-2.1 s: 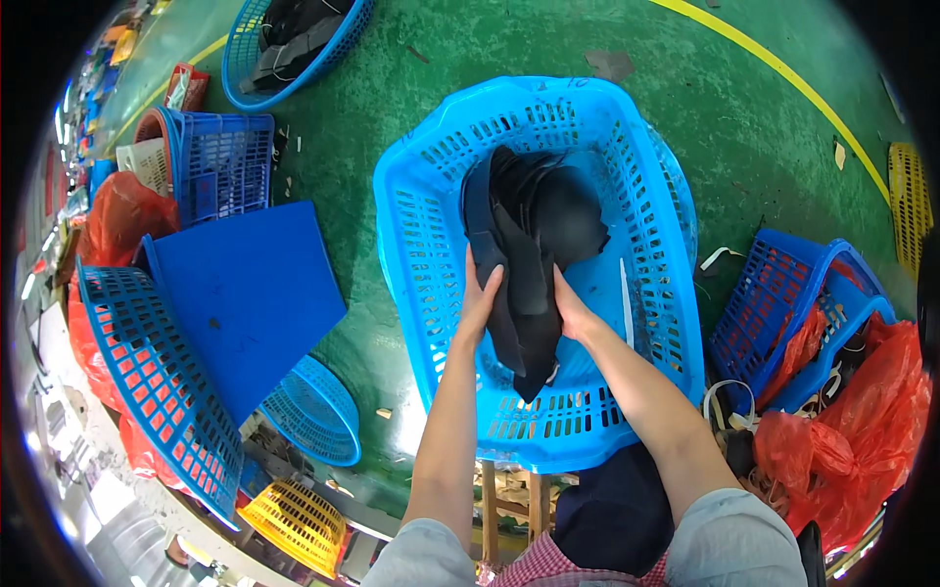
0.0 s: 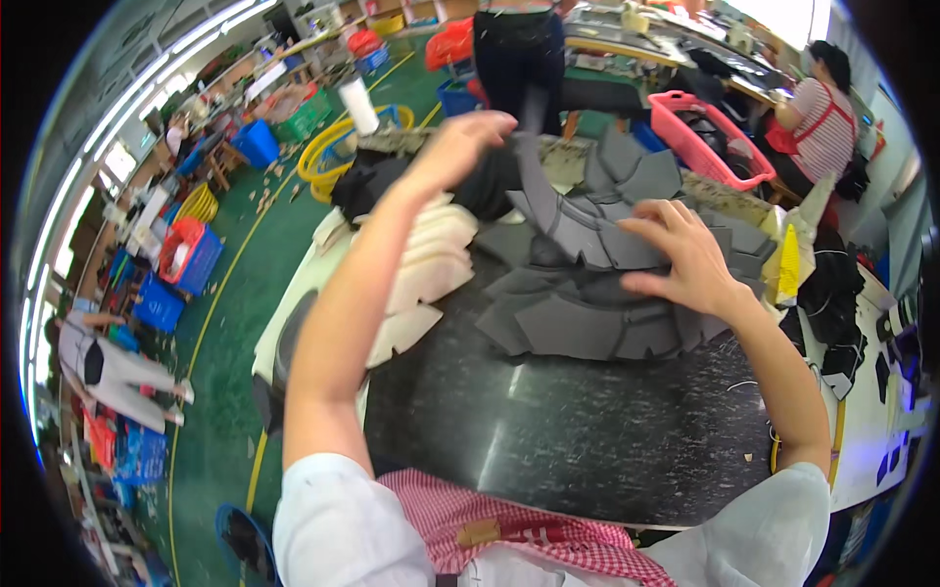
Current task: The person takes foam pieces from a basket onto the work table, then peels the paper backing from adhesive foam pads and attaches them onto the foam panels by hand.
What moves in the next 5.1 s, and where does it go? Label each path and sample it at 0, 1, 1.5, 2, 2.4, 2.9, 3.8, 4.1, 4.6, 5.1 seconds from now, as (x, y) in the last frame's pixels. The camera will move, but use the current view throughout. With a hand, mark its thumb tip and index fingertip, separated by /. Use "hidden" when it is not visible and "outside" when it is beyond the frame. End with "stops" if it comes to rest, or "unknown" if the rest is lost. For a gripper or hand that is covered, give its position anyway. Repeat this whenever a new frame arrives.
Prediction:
blue rectangular plastic basket: hidden (326, 501) (252, 404) (282, 421) stops
bundle of dark grey foam panels: (617, 271) (628, 293) stops
dark grey foam panel: hidden hidden hidden (639, 399) (596, 408) (571, 436) (578, 454) stops
white adhesive foam pad: (402, 332) (402, 332) (402, 332) (402, 332) (402, 332) (427, 299) (521, 458) (546, 523) (502, 497) (569, 509)
left hand: (496, 130)/(504, 133) (396, 551)/(399, 549) (310, 456)/(313, 456) (315, 430)/(322, 428) (359, 397)/(359, 378) (420, 317)/(416, 298) (537, 488)/(572, 469) (532, 567)/(541, 535) (457, 442)/(472, 469) (535, 521)/(542, 473)
right hand: (625, 271)/(624, 244) (707, 396)/(699, 368) (685, 431)/(705, 391) (670, 456)/(675, 413) (651, 464)/(637, 429) (606, 470)/(602, 440) (588, 496)/(581, 505) (555, 539)/(564, 540) (565, 557)/(575, 559) (606, 519)/(623, 522)

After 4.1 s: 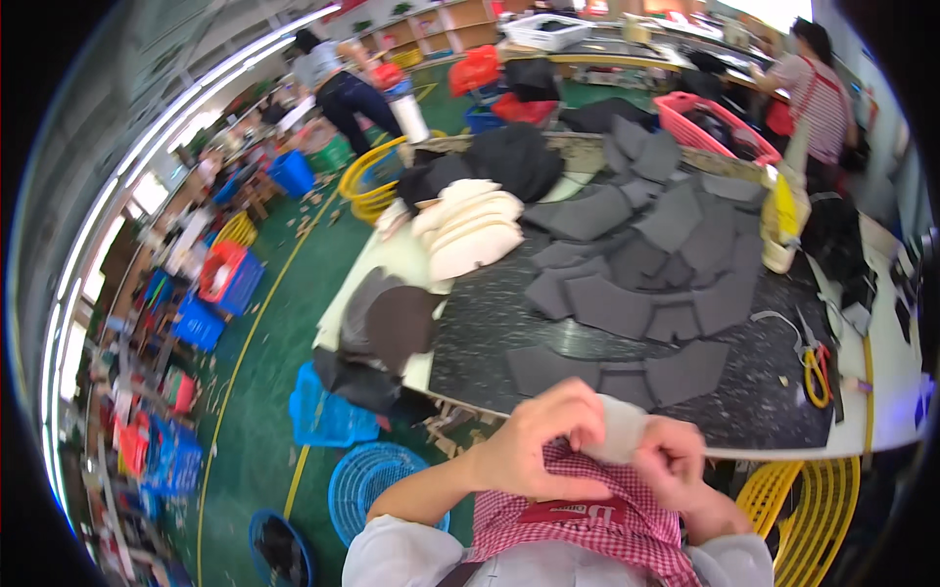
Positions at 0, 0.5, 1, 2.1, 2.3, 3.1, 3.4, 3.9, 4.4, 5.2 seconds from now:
dark grey foam panel: (668, 311) (668, 311) (668, 311) (639, 282) (623, 378) (627, 355) stops
white adhesive foam pad: (614, 429) (569, 409) (629, 435) (627, 390) hidden hidden hidden hidden hidden hidden
white adhesive foam pad: hidden hidden hidden hidden hidden (554, 280) (602, 368) (507, 330) (643, 382) (636, 384)
brown backing paper: hidden (599, 489) hidden (582, 460) (582, 460) (582, 460) (582, 460) hidden hidden hidden
left hand: (603, 489)/(610, 444) (527, 349)/(542, 374) (598, 453)/(599, 405) (565, 395)/(584, 360) (498, 252)/(493, 218) (507, 318)/(498, 282) (627, 405)/(596, 367) (502, 334)/(507, 332) (594, 404)/(600, 357) (470, 300)/(474, 285)
right hand: (622, 458)/(630, 460) (631, 491)/(639, 495) (665, 447)/(680, 452) (691, 344)/(678, 321) (640, 434)/(629, 408) (610, 307)/(610, 323) (604, 369)/(614, 383) (606, 503)/(621, 494) (670, 389)/(684, 388) (666, 329)/(642, 304)

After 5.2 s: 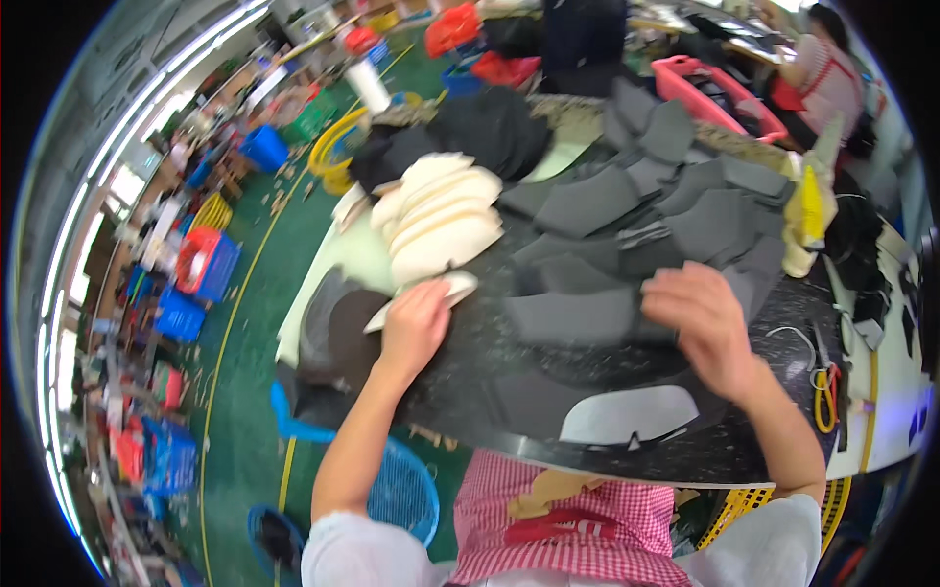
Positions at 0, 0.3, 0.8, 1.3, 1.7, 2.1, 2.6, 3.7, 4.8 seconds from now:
dark grey foam panel: (632, 316) (604, 403) (637, 387) (637, 387) (637, 387) (637, 387) (637, 387) hidden hidden
white adhesive foam pad: (426, 298) (468, 332) (629, 343) (615, 428) (573, 464) (641, 411) (635, 398) hidden hidden
white adhesive foam pad: hidden hidden (402, 289) (413, 296) (413, 296) (413, 296) (413, 296) (450, 332) (569, 467)
brown backing paper: hidden hidden hidden (621, 431) (590, 515) (577, 502) (577, 502) hidden hidden
left hand: (437, 305)/(441, 288) (469, 345)/(478, 339) (459, 335)/(441, 297) (586, 444)/(593, 426) (577, 511)/(568, 463) (594, 428)/(599, 369) (579, 407)/(583, 373) (481, 377)/(477, 380) (584, 519)/(597, 459)
right hand: (666, 348)/(640, 322) (597, 412)/(579, 391) (647, 372)/(647, 390) (608, 442)/(621, 463) (613, 535)/(623, 513) (683, 414)/(704, 414) (697, 383)/(722, 378) (529, 362)/(533, 374) (610, 533)/(621, 508)

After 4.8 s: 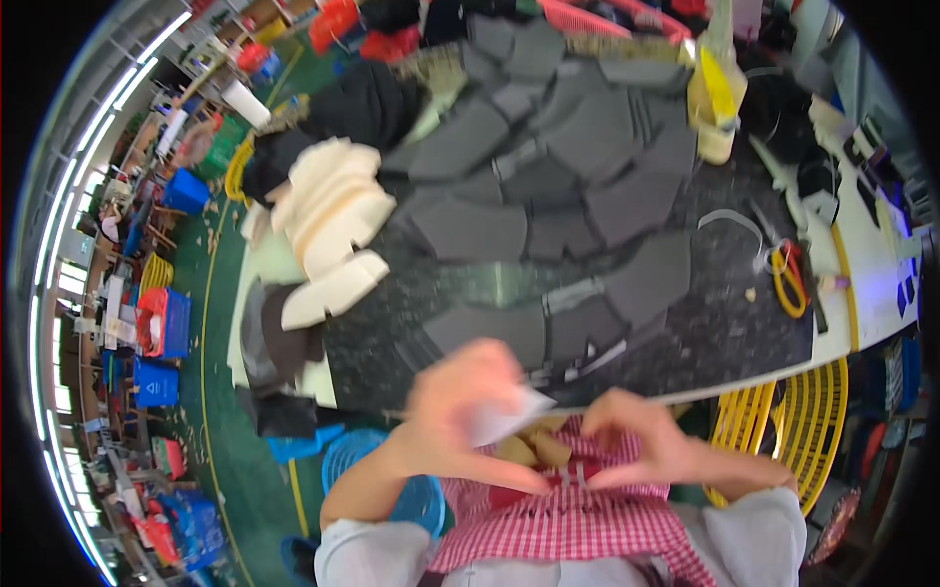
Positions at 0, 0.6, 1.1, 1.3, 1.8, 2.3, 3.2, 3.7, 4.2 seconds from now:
dark grey foam panel: (555, 227) (555, 227) (561, 224) (566, 260) (563, 306) stops
white adhesive foam pad: (511, 414) (583, 332) (587, 332) (587, 332) hidden hidden hidden hidden hidden
white adhesive foam pad: (335, 289) (335, 289) (345, 286) (328, 299) (352, 294) (464, 388) (596, 358) (570, 317) (583, 324)
left hand: (531, 466)/(524, 400) (552, 342)/(547, 296) (384, 291)/(374, 272) (369, 292)/(367, 274) (325, 321)/(317, 313) (507, 426)/(481, 372) (553, 387)/(546, 322) (480, 316)/(475, 273) (360, 304)/(360, 284)
right hand: (585, 473)/(590, 446) (629, 310)/(649, 310) (581, 252)/(556, 234) (615, 321)/(590, 301) (427, 302)/(426, 312) (471, 416)/(501, 411) (646, 348)/(656, 350) (643, 293)/(660, 281) (566, 222)/(541, 194)

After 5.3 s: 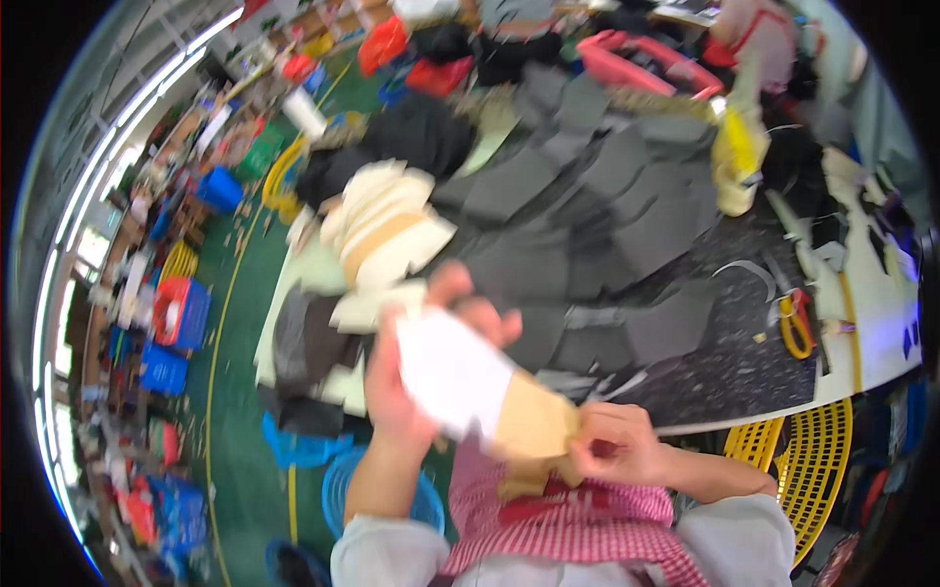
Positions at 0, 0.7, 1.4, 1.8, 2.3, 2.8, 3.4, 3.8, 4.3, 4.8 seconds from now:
dark grey foam panel: hidden (594, 264) (584, 243) (581, 328) (581, 328) (581, 328) (581, 328) (581, 328) hidden hidden
dark grey foam panel: hidden hidden hidden (604, 246) (604, 246) (604, 246) (604, 246) (584, 253) (588, 334) (590, 332)
white adhesive foam pad: (458, 374) (599, 345) (603, 349) hidden hidden hidden hidden hidden hidden hidden
white adhesive foam pad: (370, 308) (370, 308) (398, 303) (443, 342) (552, 390) (486, 418) (591, 343) (588, 343) hidden hidden
white adhesive foam pad: hidden hidden hidden hidden (388, 295) (388, 295) (388, 295) (383, 297) (446, 353) (590, 403)
brown backing paper: (535, 421) (526, 484) (526, 484) (526, 484) hidden hidden hidden hidden hidden hidden
left hand: (391, 337)/(449, 308) (557, 355)/(555, 310) (407, 318)/(403, 295) (453, 371)/(463, 355) (541, 448)/(515, 382) (512, 481)/(517, 408) (554, 352)/(562, 307) (399, 316)/(398, 296) (463, 380)/(466, 364) (521, 441)/(502, 376)
right hand: (569, 455)/(579, 453) (648, 350)/(662, 350) (613, 267)/(591, 244) (568, 390)/(557, 372) (550, 402)/(574, 415) (607, 497)/(614, 470) (630, 337)/(651, 333) (605, 266)/(594, 249) (571, 400)/(557, 366) (608, 428)/(627, 426)

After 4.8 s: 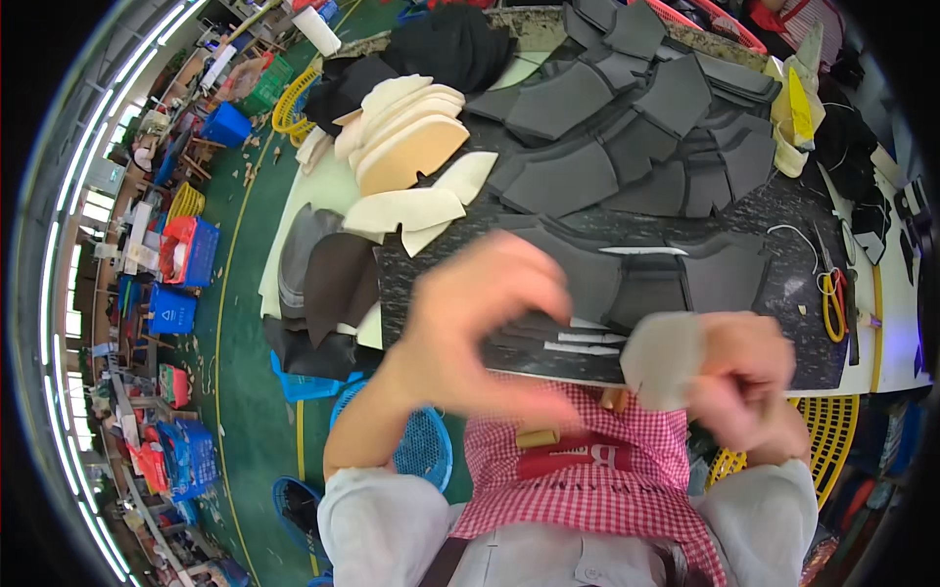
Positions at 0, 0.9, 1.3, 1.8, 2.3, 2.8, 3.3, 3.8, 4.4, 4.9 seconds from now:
dark grey foam panel: (632, 147) (632, 147) (632, 147) (610, 135) (601, 129) (643, 271) (643, 271) (643, 271) (643, 271) (635, 240)
white adhesive foam pad: (661, 360) (653, 314) (648, 285) (626, 283) (626, 283) hidden hidden hidden hidden hidden
white adhesive foam pad: (402, 210) (402, 210) (402, 210) (386, 220) (396, 227) (578, 318) (509, 345) (648, 368) (649, 279) hidden
brown backing paper: hidden hidden hidden hidden hidden hidden (576, 399) (552, 421) stops
left hand: (557, 394)/(540, 315) (597, 335)/(596, 269) (559, 290)/(572, 251) (434, 229)/(436, 211) (433, 238)/(440, 216) (553, 390)/(554, 327) (455, 292)/(472, 319) (613, 384)/(621, 314) (581, 286)/(599, 239) (574, 274)/(610, 213)
right hand: (668, 388)/(684, 386) (691, 328)/(704, 324) (687, 291)/(718, 290) (644, 133)/(627, 116) (648, 171)/(626, 138) (601, 362)/(601, 355) (607, 436)/(615, 431) (688, 388)/(703, 388) (699, 307)/(732, 301) (657, 273)/(640, 201)

